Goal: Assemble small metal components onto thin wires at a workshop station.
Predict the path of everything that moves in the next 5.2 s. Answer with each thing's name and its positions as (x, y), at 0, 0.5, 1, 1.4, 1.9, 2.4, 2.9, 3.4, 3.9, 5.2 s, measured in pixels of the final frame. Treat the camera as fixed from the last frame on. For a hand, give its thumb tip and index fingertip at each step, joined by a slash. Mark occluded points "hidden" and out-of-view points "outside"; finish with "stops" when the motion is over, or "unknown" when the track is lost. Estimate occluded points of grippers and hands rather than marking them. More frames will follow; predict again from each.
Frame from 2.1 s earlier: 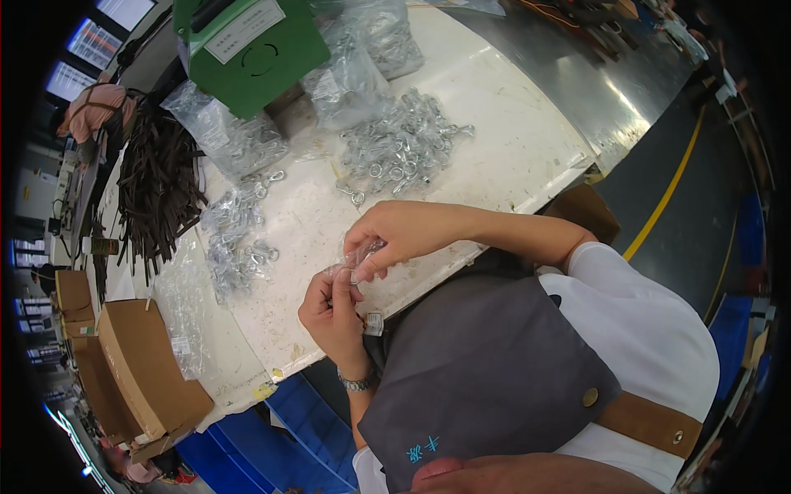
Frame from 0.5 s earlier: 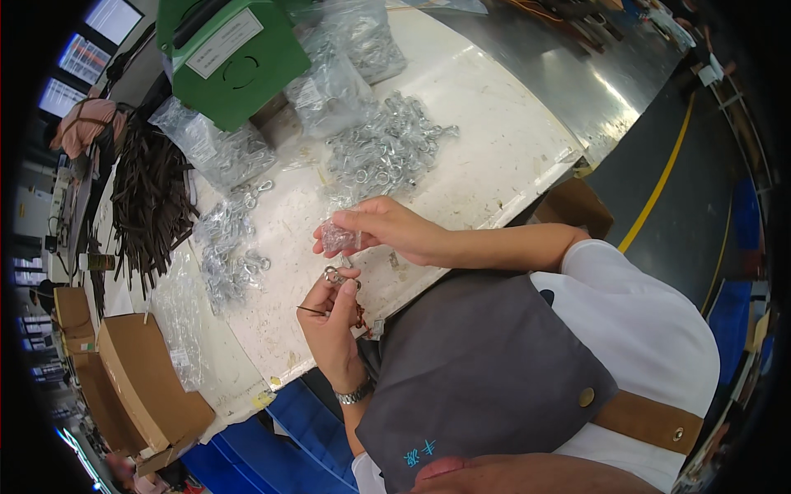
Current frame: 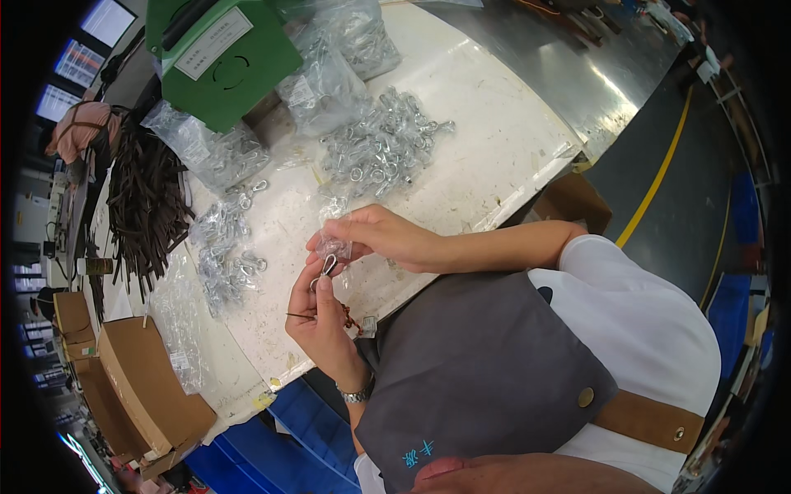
thin metal pin with red braided cord and tag: (347, 317) (358, 318) (350, 320) (351, 321) (362, 332) (346, 329) (353, 322) (345, 320) (344, 325) (355, 322)
silver swivel snap hook: (326, 269) (328, 262) (351, 291) (357, 292) (347, 282) hidden hidden hidden hidden hidden
silver swivel snap hook: (339, 254) (339, 254) (339, 254) (339, 254) (339, 254) (339, 254) (339, 254) (334, 248) (333, 266) (322, 297)
small clear plastic sleeve: (334, 241) (330, 246) (333, 275) (339, 289) (346, 283) hidden hidden hidden hidden hidden
left hand: (324, 277)/(320, 262) (333, 266)/(330, 266) (331, 283)/(331, 268) (334, 287)/(332, 277) (345, 294)/(342, 265) (328, 281)/(329, 261) (328, 267)/(311, 261) (330, 270)/(326, 269) (327, 278)/(328, 275) (337, 280)/(344, 273)
right hand: (329, 224)/(313, 247) (329, 241)/(309, 258) (346, 290)/(362, 313) (355, 285)/(353, 308) (357, 277)/(371, 294) (356, 243)/(359, 246) (364, 259)/(344, 240) (347, 248)/(335, 231) (336, 240)/(343, 255) (338, 219)/(332, 243)

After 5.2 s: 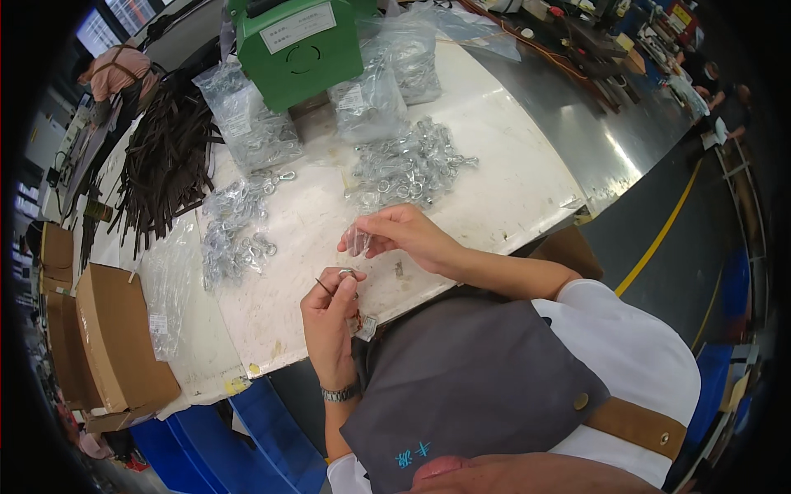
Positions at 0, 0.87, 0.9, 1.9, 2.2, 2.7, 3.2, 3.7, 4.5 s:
left hand: (347, 276)/(355, 272) (340, 277)/(339, 265) (340, 277)/(339, 265) (339, 288)/(338, 275) (336, 281)/(334, 269) (337, 289)/(336, 277) (330, 285)/(332, 273) (329, 285)/(328, 273) (333, 290)/(332, 292)
right hand: (363, 219)/(350, 241) (368, 220)/(346, 236) (368, 220)/(346, 236) (368, 227)/(346, 240) (366, 230)/(345, 244) (368, 229)/(345, 244) (362, 236)/(341, 248) stops

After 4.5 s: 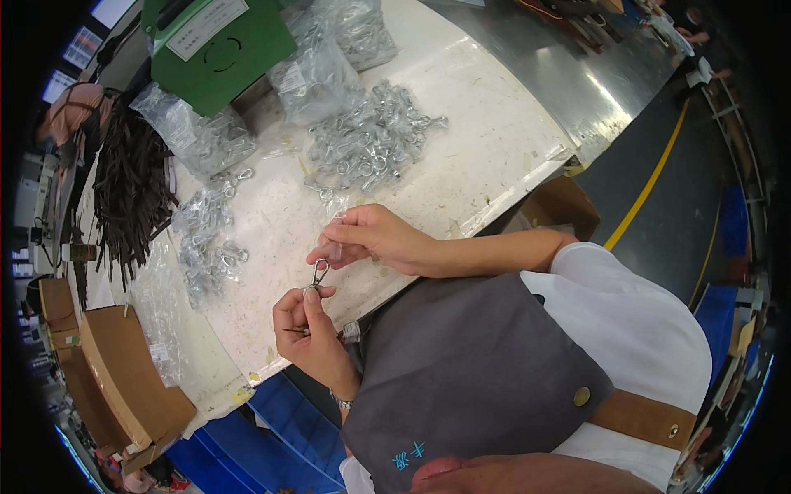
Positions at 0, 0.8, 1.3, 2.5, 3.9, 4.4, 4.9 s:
thin metal pin with red braided cord and tag: (340, 335) (335, 328) (327, 328) (344, 327) (309, 315) (292, 315) (301, 301)
silver swivel snap hook: (318, 277) (316, 271) (326, 244) (328, 282) hidden hidden hidden
silver swivel snap hook: hidden hidden hidden hidden (294, 252) (289, 268) (297, 245)
small clear plastic sleeve: (332, 241) (329, 253) (326, 249) (327, 286) hidden hidden hidden
left hand: (307, 291)/(308, 292) (309, 287)/(308, 287) (298, 281)/(307, 276) (329, 301)/(321, 266) (287, 256)/(291, 254) (267, 271)/(272, 262) (286, 252)/(291, 249)
right hand: (329, 230)/(325, 247) (324, 249)/(314, 258) (323, 249)/(315, 268) (343, 281)/(336, 284) (305, 257)/(299, 246) (297, 259)/(312, 252) (307, 245)/(310, 251)

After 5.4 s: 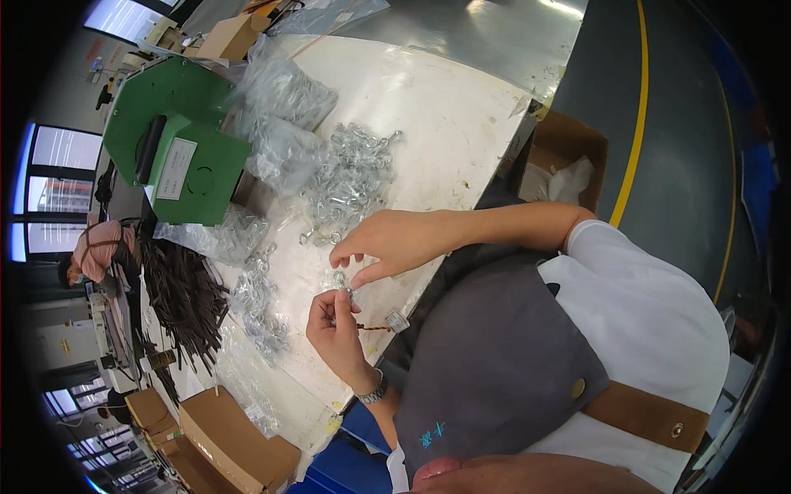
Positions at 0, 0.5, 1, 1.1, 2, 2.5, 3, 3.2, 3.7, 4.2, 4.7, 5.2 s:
thin metal pin with red braided cord and tag: (362, 326) (379, 319) (354, 350) (350, 354) (370, 336) (360, 333) (375, 327) (381, 329) (386, 330) (366, 347) (359, 332) (388, 325)
silver swivel snap hook: hidden (341, 287) (341, 287) (341, 287) (343, 283) (362, 299) (326, 277) (338, 288) (340, 285) (364, 299) (338, 287) (345, 291)
silver swivel snap hook: (344, 284) (360, 284) (322, 234) hidden hidden hidden hidden hidden hidden hidden hidden hidden
small clear plastic sleeve: hidden (333, 291) (333, 291) (333, 291) (335, 287) (349, 297) (327, 276) (341, 285) (342, 286) (366, 310) (348, 299) (329, 287)
left hand: (338, 290)/(345, 297) (341, 288)/(350, 286) (327, 320)/(330, 320) (318, 326)/(321, 326) (337, 293)/(336, 300) (330, 297)/(328, 299) (334, 297)/(330, 283) (342, 298)/(342, 285) (351, 296)/(361, 292) (351, 310)/(357, 319) (320, 310)/(331, 308) (348, 292)/(356, 281)
right hand: (353, 274)/(347, 263) (368, 274)/(368, 277) (342, 233)/(313, 221) (354, 290)/(325, 290) (350, 275)/(340, 266) (361, 303)/(365, 300) (326, 290)/(323, 295) (325, 281)/(325, 299) (325, 265)/(315, 288) (368, 307)/(368, 307) (345, 299)/(353, 310) (322, 275)/(322, 297)

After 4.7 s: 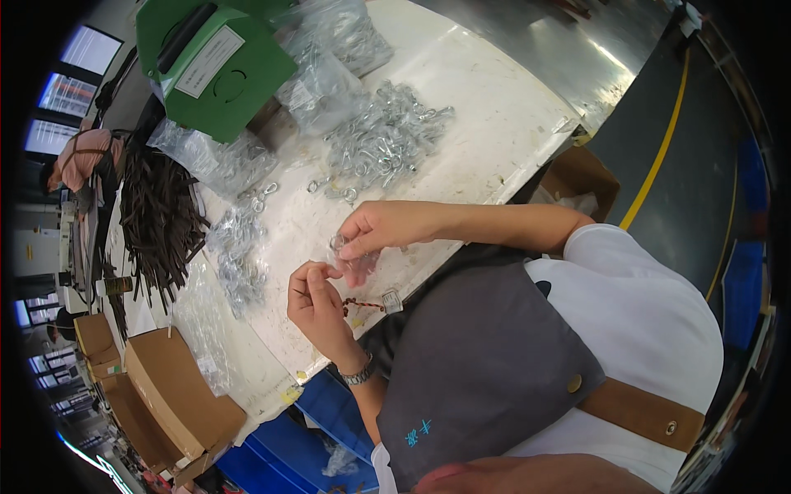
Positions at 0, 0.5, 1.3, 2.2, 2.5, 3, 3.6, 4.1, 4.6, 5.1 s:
thin metal pin with red braided cord and tag: (351, 303) (386, 302) (362, 312) (370, 315) (370, 314) (372, 312) (360, 314) (359, 320) (362, 314) (362, 321)
silver swivel snap hook: (344, 248) (348, 254) (342, 269) (342, 271) (340, 269) (343, 262) (344, 251) (364, 297) (352, 281) (353, 286)
small clear plastic sleeve: (353, 263) (337, 245) (338, 247) (338, 244) (339, 246) (338, 244) (342, 249) (345, 288) (336, 285) (337, 289)
left hand: (314, 268)/(326, 269) (351, 256)/(362, 247) (332, 276)/(335, 262) (335, 281)/(335, 269) (332, 282)/(333, 269) (334, 275)/(340, 273) (319, 283)/(330, 281) (340, 285)/(345, 276) (339, 275)/(339, 272) (347, 295)/(344, 266)
right hand: (349, 263)/(352, 277) (331, 230)/(323, 255) (334, 231)/(326, 249) (341, 234)/(322, 252) (341, 235)/(324, 254) (341, 242)/(324, 256) (341, 251)/(333, 270) (361, 299)/(370, 314) (362, 288)/(368, 287) (369, 286)/(381, 296)

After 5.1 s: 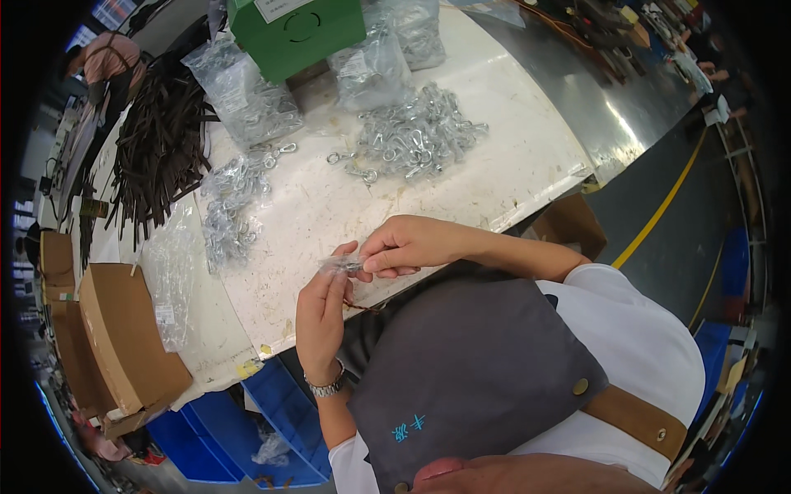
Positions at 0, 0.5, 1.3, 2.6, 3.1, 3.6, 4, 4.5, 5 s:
thin metal pin with red braided cord and tag: (350, 305) (364, 305) (295, 310) (348, 279) (345, 277) (343, 279) (375, 283) (365, 292) (354, 297)
silver swivel snap hook: (350, 267) (355, 262) (252, 228) hidden hidden hidden hidden hidden hidden
silver swivel snap hook: hidden hidden hidden (360, 238) (366, 251) (366, 203) (358, 230) (349, 243) (341, 252)
small clear plastic sleeve: (337, 264) (354, 262) (252, 228) hidden hidden hidden hidden hidden hidden
small clear plastic sleeve: hidden hidden hidden (350, 232) (355, 241) (370, 210) (351, 216) (355, 227) (352, 220)
left hand: (341, 275)/(345, 245) (359, 275)/(360, 244) (251, 246)/(244, 243) (337, 231)/(339, 242) (338, 236)/(342, 243) (317, 237)/(318, 232) (348, 232)/(358, 234) (339, 251)/(348, 238) (332, 256)/(333, 247)
right hand: (369, 270)/(377, 284) (370, 266)/(386, 279) (385, 232)/(371, 216) (363, 227)/(363, 246) (366, 258)/(367, 265) (356, 210)/(344, 225) (348, 196)/(324, 215) (359, 207)/(339, 227) (360, 199)/(336, 214)

